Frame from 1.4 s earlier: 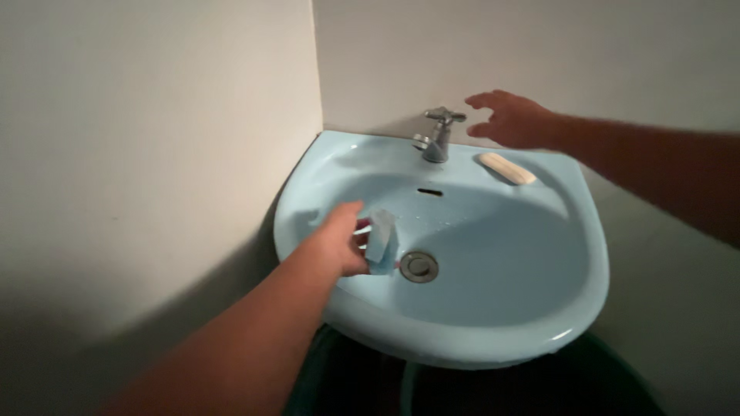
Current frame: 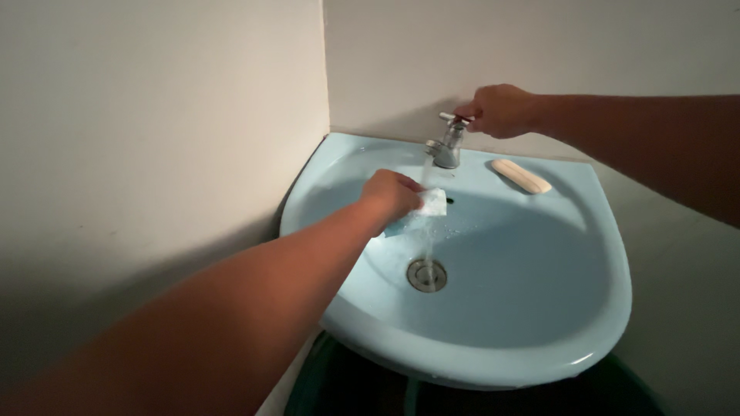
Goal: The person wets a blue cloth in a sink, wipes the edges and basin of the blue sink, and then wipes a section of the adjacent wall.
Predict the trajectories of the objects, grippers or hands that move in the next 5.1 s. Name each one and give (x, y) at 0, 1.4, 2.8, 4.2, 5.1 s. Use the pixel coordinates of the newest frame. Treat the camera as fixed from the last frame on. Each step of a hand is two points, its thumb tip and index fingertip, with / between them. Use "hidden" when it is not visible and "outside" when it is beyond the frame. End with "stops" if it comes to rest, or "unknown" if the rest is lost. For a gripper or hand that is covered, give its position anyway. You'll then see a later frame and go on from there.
blue cloth: (423, 208) (429, 212) (428, 224) (428, 221) (458, 233)
left hand: (419, 206)/(420, 192) (431, 196)/(428, 184) (422, 195)/(420, 198) (421, 199)/(422, 189) (433, 208)/(443, 200)
right hand: (470, 128)/(462, 124) (470, 125)/(452, 117) (468, 124)/(450, 116) (461, 127)/(470, 142) (475, 227)/(458, 234)

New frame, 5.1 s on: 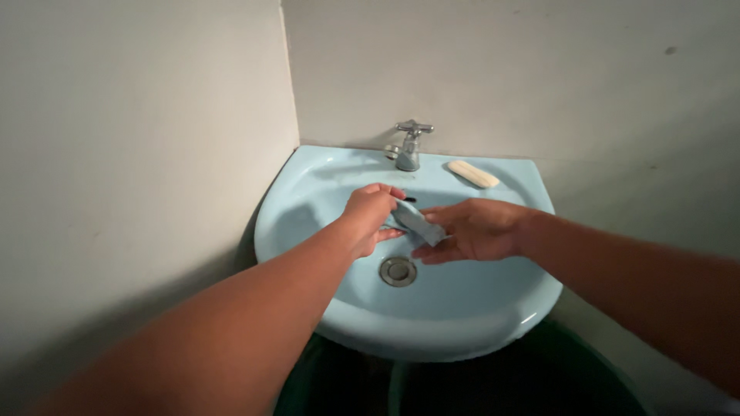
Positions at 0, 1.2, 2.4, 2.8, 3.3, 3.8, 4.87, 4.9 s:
blue cloth: (417, 223) (441, 173) (538, 167) (520, 220) (537, 214) (557, 207) hidden hidden
left hand: (394, 203)/(403, 195) (419, 186)/(420, 189) (426, 263)/(424, 266) (479, 229)/(480, 233) (527, 200)/(538, 200) (533, 203)/(548, 198) (528, 193)/(526, 189) (530, 195)/(527, 193)
right hand: (431, 215)/(418, 224) (460, 184)/(447, 188) (562, 160)/(541, 155) (543, 243)/(539, 218) (534, 206)/(518, 192) (565, 215)/(565, 195) (544, 195)/(528, 185) (545, 198)/(530, 188)

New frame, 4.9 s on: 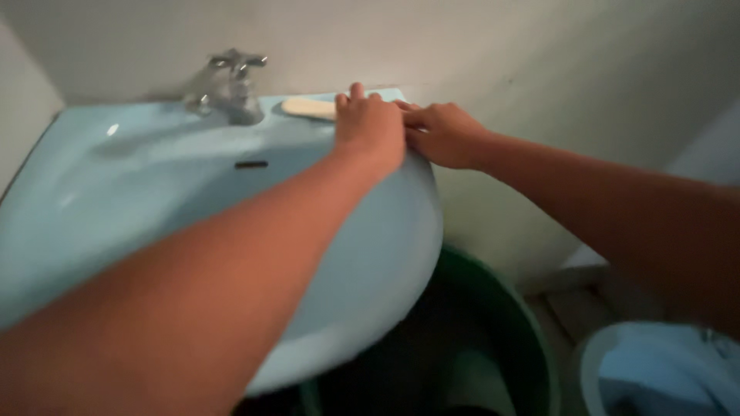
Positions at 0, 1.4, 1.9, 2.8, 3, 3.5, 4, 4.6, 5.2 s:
blue cloth: hidden (387, 301) (400, 285) (355, 285) (285, 315) (213, 350) (327, 374) outside (415, 265)
left hand: (391, 130)/(389, 127) (384, 350)/(351, 283) (370, 335)/(362, 287) (357, 333)/(329, 301) (302, 370)/(266, 293) outside/(199, 335) (298, 395)/(293, 353) outside/(207, 399) (417, 277)/(390, 274)
right hand: (406, 132)/(390, 120) (414, 307)/(375, 286) (411, 297)/(376, 257) (373, 322)/(344, 269) (307, 356)/(288, 297) (218, 410)/(216, 328) (397, 352)/(350, 280) (432, 339)/(361, 280) (521, 322)/(464, 266)

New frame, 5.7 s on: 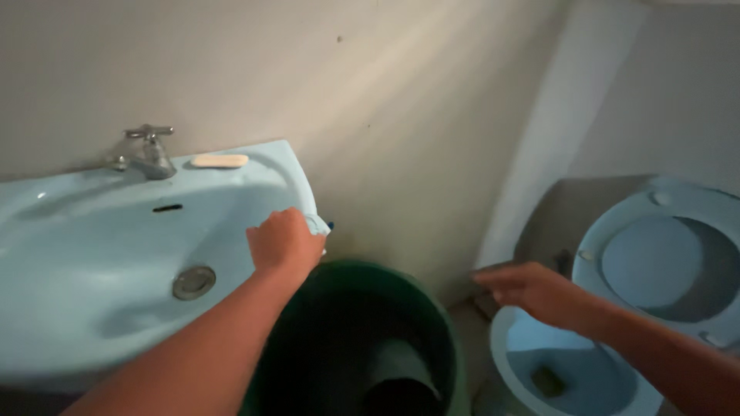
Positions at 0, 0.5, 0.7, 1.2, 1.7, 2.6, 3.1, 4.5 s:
blue cloth: (317, 225) (330, 236) (329, 231) (310, 252) (311, 255) (313, 201) (315, 230) hidden
left hand: (322, 236)/(301, 239) (319, 248)/(316, 246) (319, 247)/(302, 224) (305, 256)/(303, 238) (289, 245)/(308, 239) (305, 217)/(308, 208) (302, 246)/(314, 231) (312, 210)/(321, 204)
right hand: (494, 296)/(475, 279) (389, 237)/(372, 218) (379, 239)/(366, 219) (314, 258)/(301, 224) (320, 265)/(310, 230) (353, 211)/(300, 189) (355, 250)/(308, 217) (334, 228)/(291, 196)

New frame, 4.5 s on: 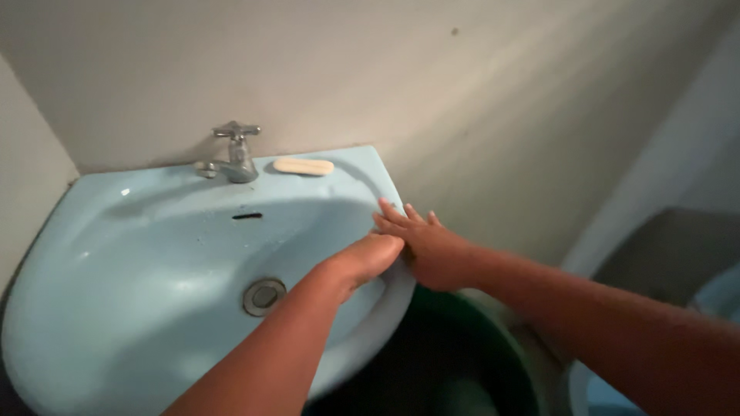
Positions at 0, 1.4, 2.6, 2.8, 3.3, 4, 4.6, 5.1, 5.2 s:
blue cloth: hidden (362, 301) (341, 251) (326, 249) (367, 266) (130, 354) (260, 359) (277, 373) (274, 378)
left hand: (403, 239)/(405, 228) (360, 316)/(350, 309) (364, 253)/(334, 254) (359, 246)/(315, 247) (375, 273)/(370, 283) (162, 352)/(162, 346) (284, 348)/(285, 335) (227, 383)/(246, 364) (182, 388)/(213, 367)
right hand: (423, 260)/(376, 218) (393, 288)/(390, 240) (397, 283)/(381, 233) (393, 283)/(378, 231) (396, 275)/(372, 251) (383, 268)/(383, 227) (378, 287)/(367, 259) (261, 367)/(258, 346) (260, 379)/(265, 362)

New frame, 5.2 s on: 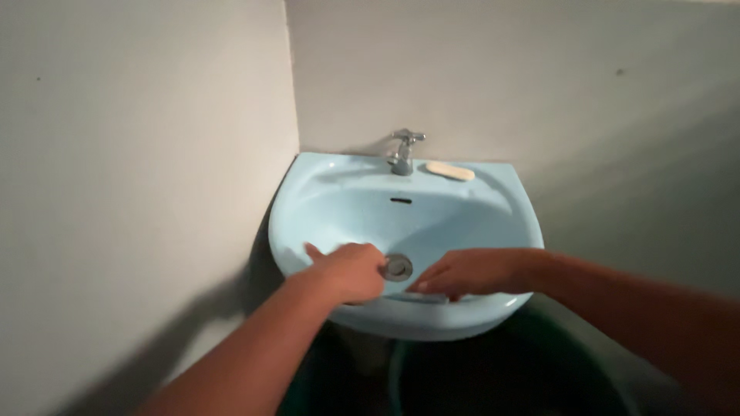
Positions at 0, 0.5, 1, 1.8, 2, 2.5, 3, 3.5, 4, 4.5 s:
blue cloth: (422, 298) hidden hidden (325, 222) (325, 218) (326, 210) (326, 203) (332, 211) (338, 219) (344, 227)
left hand: (365, 282)/(377, 282) (336, 263)/(328, 264) (320, 253)/(319, 258) (304, 251)/(301, 241) (302, 251)/(298, 246) (301, 251)/(297, 243) (305, 253)/(293, 232) stops
right hand: (419, 289)/(412, 290) (466, 278)/(454, 277) (391, 285)/(363, 279) (312, 232)/(324, 239) (316, 240)/(317, 255) (327, 243)/(320, 260) (308, 208)/(315, 220) (329, 233)/(325, 258) (327, 247)/(342, 273) (334, 243)/(347, 240)

